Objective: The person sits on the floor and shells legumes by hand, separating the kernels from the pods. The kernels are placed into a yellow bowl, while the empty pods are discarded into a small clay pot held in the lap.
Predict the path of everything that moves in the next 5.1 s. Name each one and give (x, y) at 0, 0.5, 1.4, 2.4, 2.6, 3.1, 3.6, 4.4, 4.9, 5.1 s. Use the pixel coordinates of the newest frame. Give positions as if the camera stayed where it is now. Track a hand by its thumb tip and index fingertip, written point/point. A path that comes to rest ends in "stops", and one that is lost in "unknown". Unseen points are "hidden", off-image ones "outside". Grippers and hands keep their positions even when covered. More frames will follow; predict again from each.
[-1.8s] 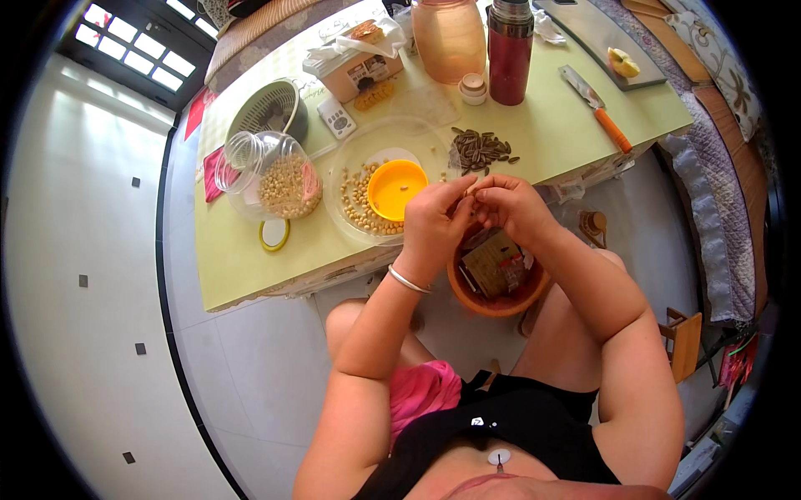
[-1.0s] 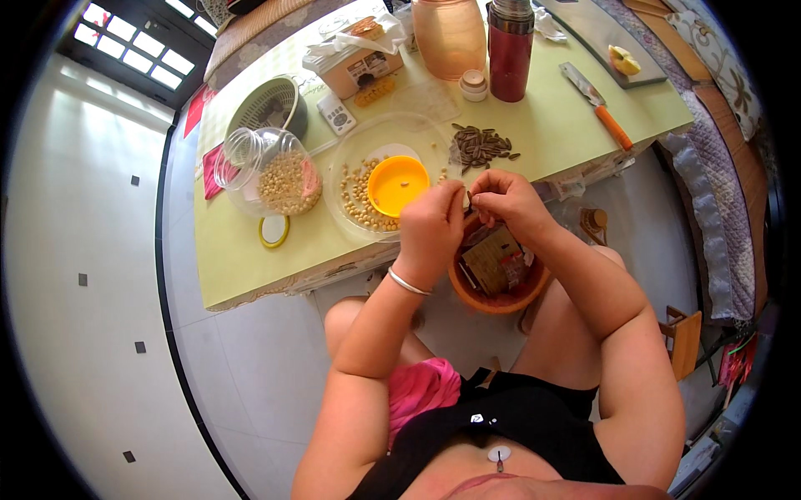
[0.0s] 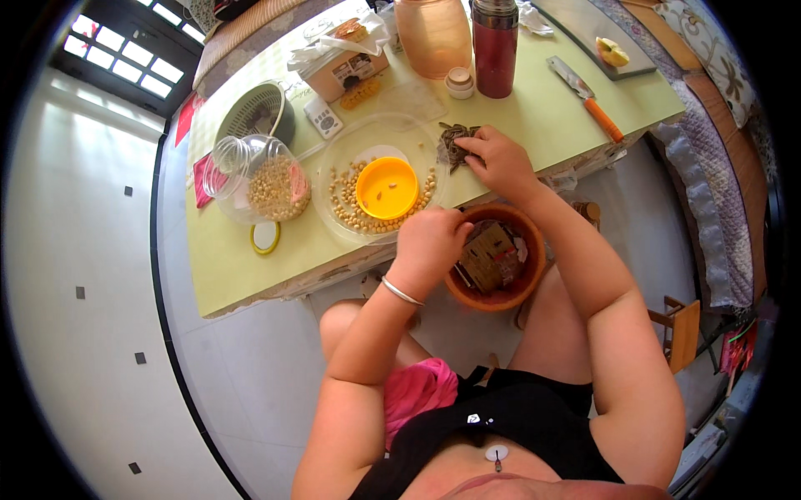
sunflower seed: hidden (445, 182) (462, 187) (457, 192) (461, 204) hidden hidden hidden hidden hidden
left hand: (468, 229)/(460, 223) (450, 189)/(444, 184) (460, 197)/(460, 190) (452, 193)/(450, 181) (458, 197)/(453, 190) (440, 211)/(437, 207) (411, 178)/(406, 171) (460, 191)/(463, 182) (461, 198)/(462, 187) (458, 197)/(460, 181)
right hand: (468, 157)/(463, 145) (463, 185)/(453, 173) (465, 188)/(458, 190) (464, 188)/(462, 189) (477, 188)/(470, 187) (479, 182)/(480, 175) (468, 152)/(470, 148) (467, 184)/(461, 187) stops

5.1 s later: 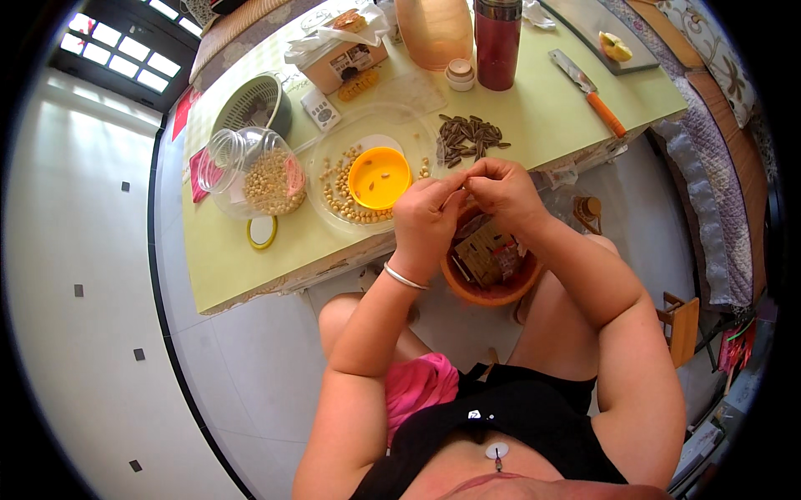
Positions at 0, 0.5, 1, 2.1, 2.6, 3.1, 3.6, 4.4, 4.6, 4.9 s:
left hand: (457, 191)/(460, 174) (460, 190)/(455, 175) (412, 167)/(407, 157) (477, 227)/(479, 211) (451, 182)/(453, 168) (460, 193)/(460, 183) (458, 188)/(458, 177) (458, 194)/(461, 177) stops
right hand: (469, 182)/(466, 184) (470, 182)/(465, 182) (476, 188)/(473, 190) (470, 154)/(471, 148) (461, 177)/(458, 174) (464, 182)/(458, 183) (464, 182)/(460, 183) (459, 186)/(457, 186) stops

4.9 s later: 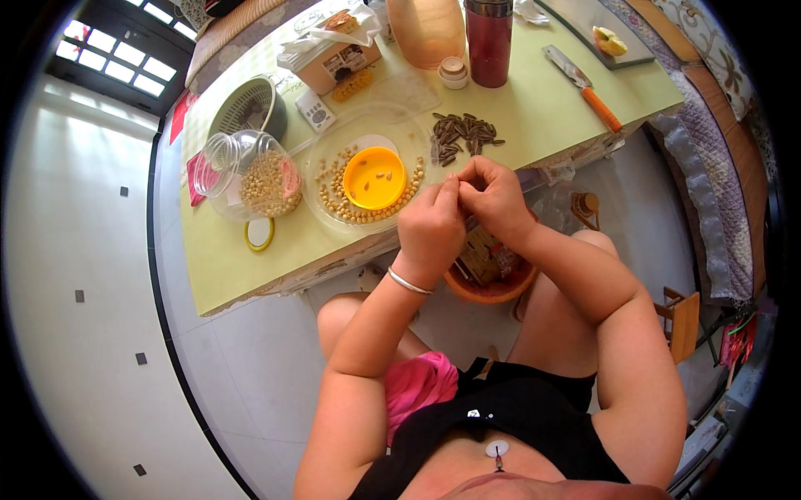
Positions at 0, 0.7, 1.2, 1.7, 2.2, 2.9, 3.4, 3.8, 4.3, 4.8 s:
sunflower seed: hidden hidden hidden hidden hidden (465, 157) (455, 179) (458, 182) (455, 184) (457, 191)
left hand: (457, 192)/(457, 175) (449, 186)/(443, 172) (395, 167)/(395, 155) (356, 173)/(355, 166) (477, 240)/(481, 224) (461, 192)/(457, 181) (453, 188)/(453, 181) (454, 192)/(457, 179) (451, 188)/(448, 173) (445, 185)/(447, 181)
right hand: (455, 184)/(455, 186) (463, 180)/(459, 181) (470, 157)/(462, 158) (473, 148)/(472, 142) (485, 153)/(479, 149) (470, 155)/(471, 158) (456, 177)/(454, 180) (459, 182)/(457, 185) stops

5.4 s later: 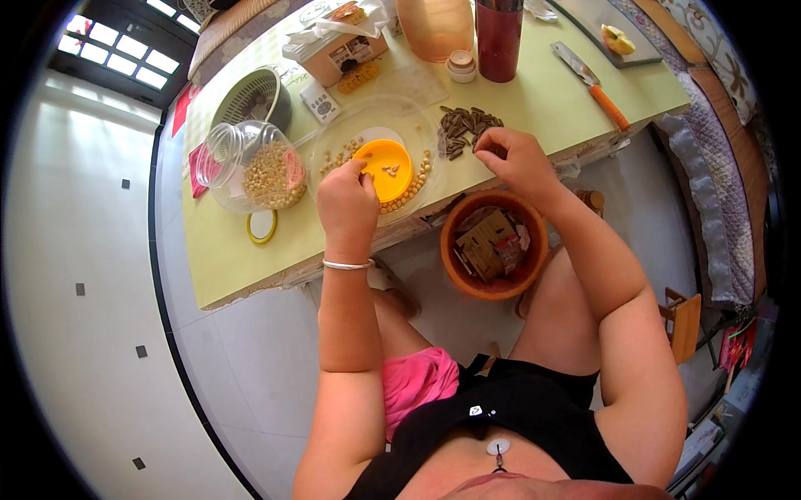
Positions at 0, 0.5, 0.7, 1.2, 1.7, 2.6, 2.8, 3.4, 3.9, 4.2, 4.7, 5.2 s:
left hand: (365, 172)/(360, 162) (474, 218)/(471, 205) (462, 191)/(457, 182) (460, 173)/(462, 158) (464, 182)/(465, 163) (464, 183)/(465, 166) (464, 184)/(464, 167) (467, 185)/(466, 168) (471, 188)/(469, 169) (463, 181)/(465, 168) (462, 176)/(464, 170) (403, 163)/(404, 159)
right hand: (481, 154)/(481, 152) (468, 157)/(468, 152) (471, 153)/(474, 148) (469, 165)/(465, 165) (471, 168)/(470, 171) (470, 173)/(469, 180) (472, 173)/(472, 181) (469, 174)/(469, 182) (474, 177)/(474, 183) (473, 175)/(475, 183) (469, 176)/(469, 177) (476, 207)/(479, 205)

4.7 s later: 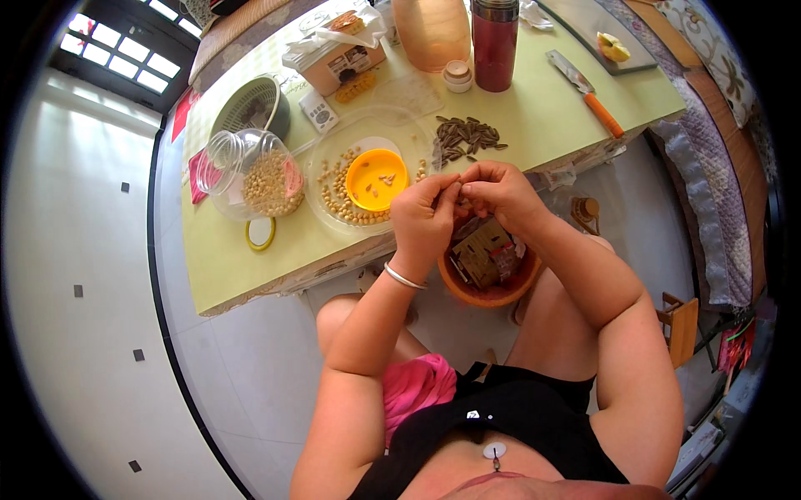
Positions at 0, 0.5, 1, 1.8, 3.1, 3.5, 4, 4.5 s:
sunflower seed: hidden hidden hidden (453, 176) (464, 186) (467, 190) hidden hidden
left hand: (456, 185)/(459, 179) (399, 172)/(399, 168) (403, 178)/(398, 170) (449, 187)/(452, 173) (463, 193)/(461, 177) (462, 191)/(459, 181) (401, 169)/(397, 166) (446, 204)/(444, 195)
right hand: (463, 185)/(463, 186) (470, 215)/(473, 213) (474, 144)/(468, 136) (461, 178)/(460, 172) (470, 184)/(473, 188) (477, 187)/(476, 189) (488, 206)/(483, 205) (460, 159)/(461, 155)

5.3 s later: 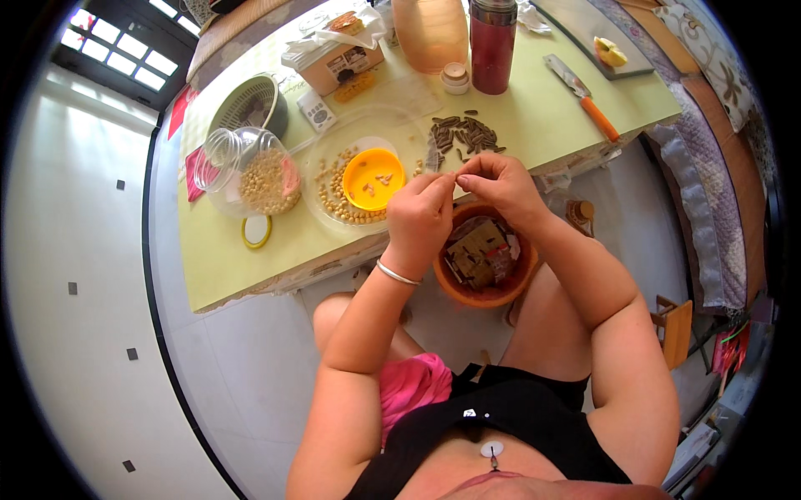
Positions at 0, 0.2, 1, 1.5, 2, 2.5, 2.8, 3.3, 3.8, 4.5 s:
sunflower seed: hidden hidden hidden hidden hidden hidden hidden (460, 169) (458, 181) (460, 186)
left hand: (451, 183)/(454, 174) (456, 189)/(457, 179) (456, 196)/(455, 186) (461, 195)/(458, 180) (437, 182)/(436, 171) (377, 177)/(379, 163) (381, 177)/(388, 164) (462, 201)/(464, 183) (453, 188)/(457, 177) (459, 192)/(460, 180)
right hand: (461, 179)/(459, 180) (458, 180)/(456, 183) (459, 189)/(458, 191) (465, 185)/(467, 186) (475, 189)/(473, 189) (483, 156)/(479, 151) (488, 141)/(482, 135) (471, 169)/(467, 165) (461, 181)/(459, 182) (462, 187)/(460, 189)

